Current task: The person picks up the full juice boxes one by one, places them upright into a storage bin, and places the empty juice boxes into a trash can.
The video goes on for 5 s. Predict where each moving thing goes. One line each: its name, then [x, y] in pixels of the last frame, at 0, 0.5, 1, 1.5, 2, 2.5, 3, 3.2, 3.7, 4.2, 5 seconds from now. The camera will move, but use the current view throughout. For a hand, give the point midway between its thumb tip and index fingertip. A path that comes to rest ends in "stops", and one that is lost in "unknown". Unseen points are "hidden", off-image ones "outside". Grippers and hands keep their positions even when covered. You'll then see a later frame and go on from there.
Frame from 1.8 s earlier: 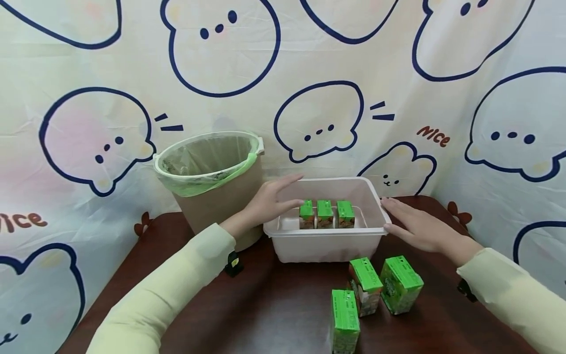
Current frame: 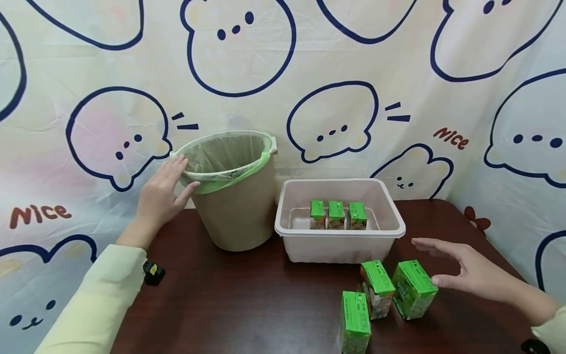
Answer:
green juice box: [414, 290] [414, 290] [414, 290] [414, 290] [417, 278] [417, 251] [391, 221] [372, 208] [319, 170] [277, 140] [241, 136]
right hand: [414, 257] [408, 271] [406, 278] [405, 280] [410, 268] [410, 242] [386, 212] [367, 199] [315, 163] [274, 131] [234, 127]

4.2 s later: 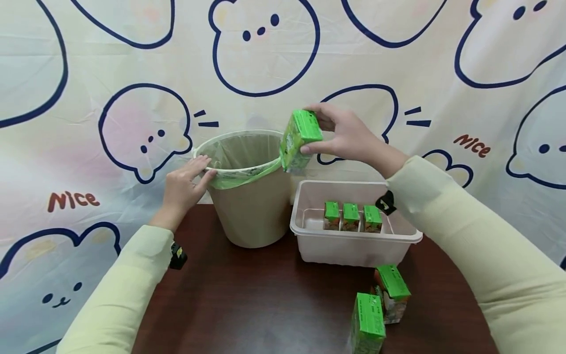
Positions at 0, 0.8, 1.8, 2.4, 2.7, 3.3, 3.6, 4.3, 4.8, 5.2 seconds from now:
green juice box: [300, 140] [263, 135] [255, 148] hidden hidden hidden hidden hidden hidden hidden
right hand: [296, 131] [256, 125] [247, 145] [248, 144] [254, 141] [274, 138] [287, 142] [318, 170] [346, 203] [366, 228]

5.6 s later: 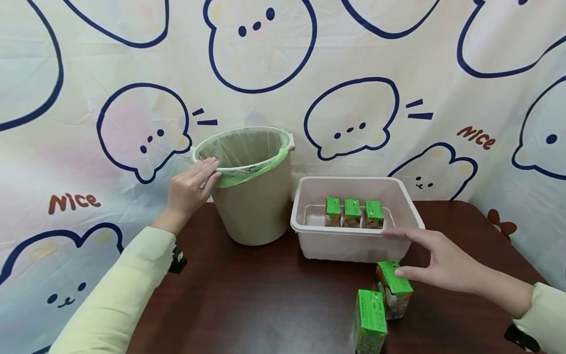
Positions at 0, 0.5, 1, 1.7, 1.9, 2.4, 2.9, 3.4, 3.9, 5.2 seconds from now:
orange juice box with green top: [393, 290] [393, 290] [394, 290] [394, 288] [396, 284] [400, 273] [391, 236] [352, 184] [301, 137] [247, 139]
right hand: [382, 251] [385, 273] [381, 276] [383, 277] [384, 274] [388, 262] [381, 228] [344, 178] [294, 129] [238, 133]

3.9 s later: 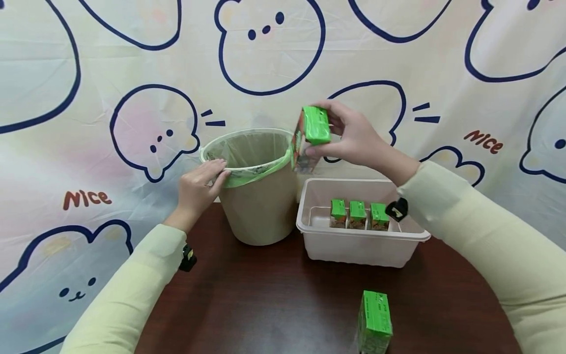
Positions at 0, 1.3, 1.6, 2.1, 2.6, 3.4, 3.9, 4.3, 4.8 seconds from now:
orange juice box with green top: [310, 138] [256, 140] [255, 144] [257, 145] hidden hidden hidden hidden hidden
right hand: [303, 130] [246, 134] [245, 139] [249, 141] [249, 139] [273, 142] [299, 171] [313, 205] [333, 251]

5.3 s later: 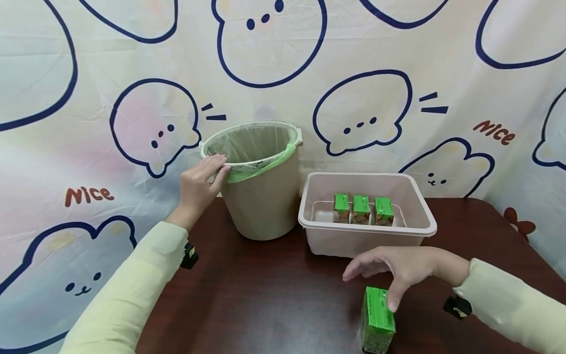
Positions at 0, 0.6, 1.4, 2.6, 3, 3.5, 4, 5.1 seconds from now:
green juice box: [378, 320] [378, 320] [373, 312] [322, 208] [305, 158] [280, 120] [258, 115] [253, 138]
right hand: [359, 288] [370, 311] [367, 308] [320, 198] [304, 148] [277, 110] [251, 106] [245, 127]

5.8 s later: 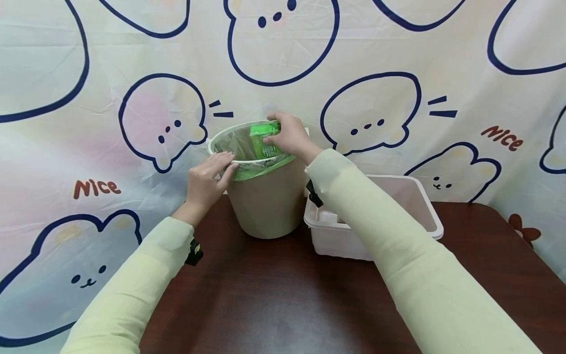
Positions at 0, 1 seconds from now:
right hand: [259, 128] [294, 132]

